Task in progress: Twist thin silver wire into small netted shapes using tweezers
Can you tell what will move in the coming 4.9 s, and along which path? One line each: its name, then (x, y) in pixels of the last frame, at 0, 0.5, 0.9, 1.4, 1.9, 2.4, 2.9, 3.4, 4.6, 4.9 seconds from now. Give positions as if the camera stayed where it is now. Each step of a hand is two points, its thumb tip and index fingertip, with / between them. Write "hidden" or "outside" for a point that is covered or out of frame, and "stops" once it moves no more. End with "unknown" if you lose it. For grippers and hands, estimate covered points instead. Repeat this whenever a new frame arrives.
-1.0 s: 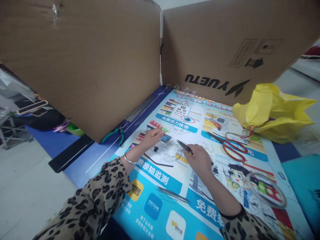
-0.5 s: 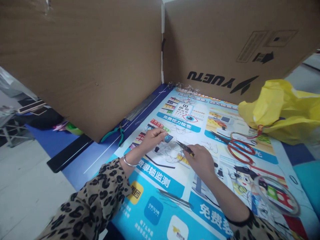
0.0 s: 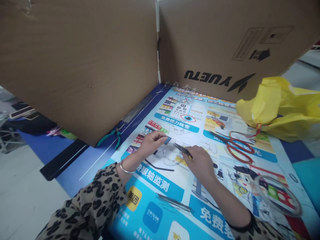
black needle-nose pliers with yellow handles: (185, 151) (184, 152) (185, 154) (190, 155) (181, 163) (181, 164) (181, 163) (180, 164) (178, 168) (176, 168)
small netted silver wire shape: (169, 143) (168, 144) (167, 145) (166, 147) (165, 150) stops
left hand: (167, 138)/(166, 139) (165, 139)/(166, 139) (161, 140)/(164, 139) (162, 144)/(165, 141) (158, 148)/(166, 142) stops
right hand: (184, 153)/(184, 151) (183, 154)/(183, 152) (183, 155)/(184, 153) (185, 154)/(186, 152) (180, 163)/(176, 159) (179, 163)/(176, 160) (179, 163)/(175, 160) (179, 165)/(175, 160) (179, 167)/(175, 164) (178, 167)/(173, 163)

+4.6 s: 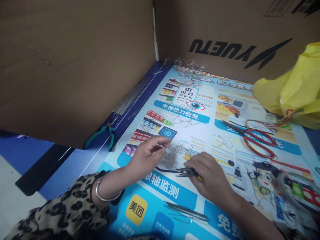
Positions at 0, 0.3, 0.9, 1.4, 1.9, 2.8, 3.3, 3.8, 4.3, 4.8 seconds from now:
black needle-nose pliers with yellow handles: (190, 173) (188, 173) (183, 176) (173, 190) (168, 188) (167, 186) (165, 183) (165, 182) (165, 186) (167, 181)
left hand: (165, 150)/(170, 142) (167, 150)/(170, 142) (166, 150)/(171, 144) (167, 151)/(172, 145) (168, 152)/(172, 146) (168, 153)/(173, 146) (170, 153)/(173, 147) (169, 153)/(173, 148) (168, 151)/(173, 145) (167, 154)/(173, 146)
right hand: (191, 171)/(185, 166) (189, 170)/(184, 166) (191, 173)/(182, 167) (182, 182)/(173, 174) (176, 181)/(174, 178) (173, 178)/(172, 175) (173, 177)/(170, 172) (172, 176)/(168, 168) (174, 177)/(174, 176) (177, 175)/(171, 170)

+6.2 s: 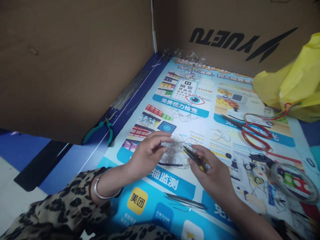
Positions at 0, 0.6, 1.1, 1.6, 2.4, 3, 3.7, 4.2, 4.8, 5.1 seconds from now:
black needle-nose pliers with yellow handles: (195, 157) (196, 158) (197, 159) (203, 153) (202, 153) (203, 154) (202, 154) (202, 155) (201, 155) (199, 158)
left hand: (166, 148)/(174, 143) (163, 148)/(172, 142) (167, 148)/(169, 140) (169, 149)/(169, 143) (170, 152)/(168, 145) (168, 150)/(167, 153) (167, 146)/(166, 148) (168, 147)/(165, 149) (174, 158)/(170, 151) (167, 156)/(171, 149)
right hand: (191, 159)/(192, 147) (192, 160)/(192, 149) (192, 159)/(192, 152) (195, 156)/(195, 155) (193, 155)/(195, 158) (195, 155)/(198, 162) (193, 157)/(197, 163) (192, 157)/(197, 163) (191, 156)/(197, 162) (189, 158)/(196, 165)

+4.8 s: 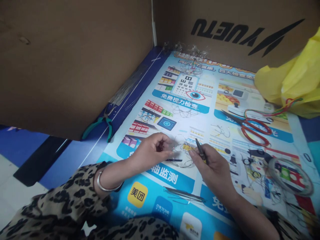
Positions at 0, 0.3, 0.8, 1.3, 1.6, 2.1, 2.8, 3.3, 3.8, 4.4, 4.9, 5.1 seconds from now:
black needle-nose pliers with yellow handles: (201, 151) (198, 153) (195, 153) (196, 154) (196, 154) (196, 154) (194, 153) (199, 152) stops
left hand: (174, 153)/(170, 146) (167, 152)/(171, 145) (167, 152)/(176, 143) (169, 152)/(171, 141) (171, 147)/(170, 143) (172, 148)/(170, 142) (171, 152)/(177, 146) (169, 152)/(173, 147) (173, 152)/(180, 145) (172, 149)/(177, 142) (171, 147)/(177, 141) (172, 151)/(176, 140)

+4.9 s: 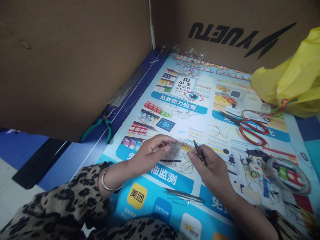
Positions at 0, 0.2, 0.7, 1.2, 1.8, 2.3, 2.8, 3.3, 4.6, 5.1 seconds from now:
black needle-nose pliers with yellow handles: (199, 152) (199, 151) (197, 152) (195, 152) (192, 155) (200, 151) (196, 151) (191, 155) (185, 140) (218, 134)
small netted silver wire shape: (178, 147) (178, 149) (179, 152) (181, 152) (180, 155) (180, 152) (180, 155) (178, 155) (180, 150) (178, 149)
left hand: (169, 148)/(176, 142) (170, 152)/(175, 141) (176, 155)/(176, 148) (173, 153)/(179, 150) (175, 157)/(180, 151) (171, 157)/(175, 147) (175, 159)/(178, 156) (175, 157)/(177, 152) (177, 154)/(178, 154) (173, 152)/(175, 149)
right hand: (190, 153)/(194, 158) (189, 153)/(193, 155) (188, 153)/(189, 153) (188, 154)/(186, 147) (187, 157)/(184, 151) (190, 152)/(188, 150) (189, 153)/(186, 149) (185, 156)/(182, 150) (182, 146)/(181, 134) (208, 139)/(205, 132)

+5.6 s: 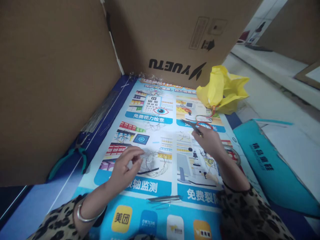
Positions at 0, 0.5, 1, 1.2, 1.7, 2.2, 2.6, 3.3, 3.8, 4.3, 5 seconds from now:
black needle-nose pliers with yellow handles: (196, 129) (186, 132) (189, 130) (184, 131) (195, 127) (165, 151) (167, 162) (177, 200) (165, 226) (181, 192) (179, 194)
small netted silver wire shape: (146, 157) (144, 155) (145, 155) (145, 155) (143, 155) (154, 165) (152, 173) (165, 203) (163, 209) (168, 197) (169, 201)
left hand: (140, 158)/(144, 154) (138, 154)/(142, 151) (138, 154)/(142, 152) (139, 154)/(142, 151) (138, 153)/(140, 150) (151, 169)/(154, 162) (149, 171)/(149, 175) (162, 202)/(161, 207) (163, 204)/(163, 212) (168, 196)/(167, 196) (165, 200)/(164, 208)
right hand: (195, 132)/(195, 135) (186, 135)/(188, 136) (187, 133)/(189, 136) (184, 134)/(186, 136) (191, 133)/(196, 137) (155, 164)/(156, 161) (157, 173)/(157, 169) (168, 202)/(170, 206) (173, 221)/(166, 223) (170, 199)/(173, 202) (173, 199)/(177, 204)

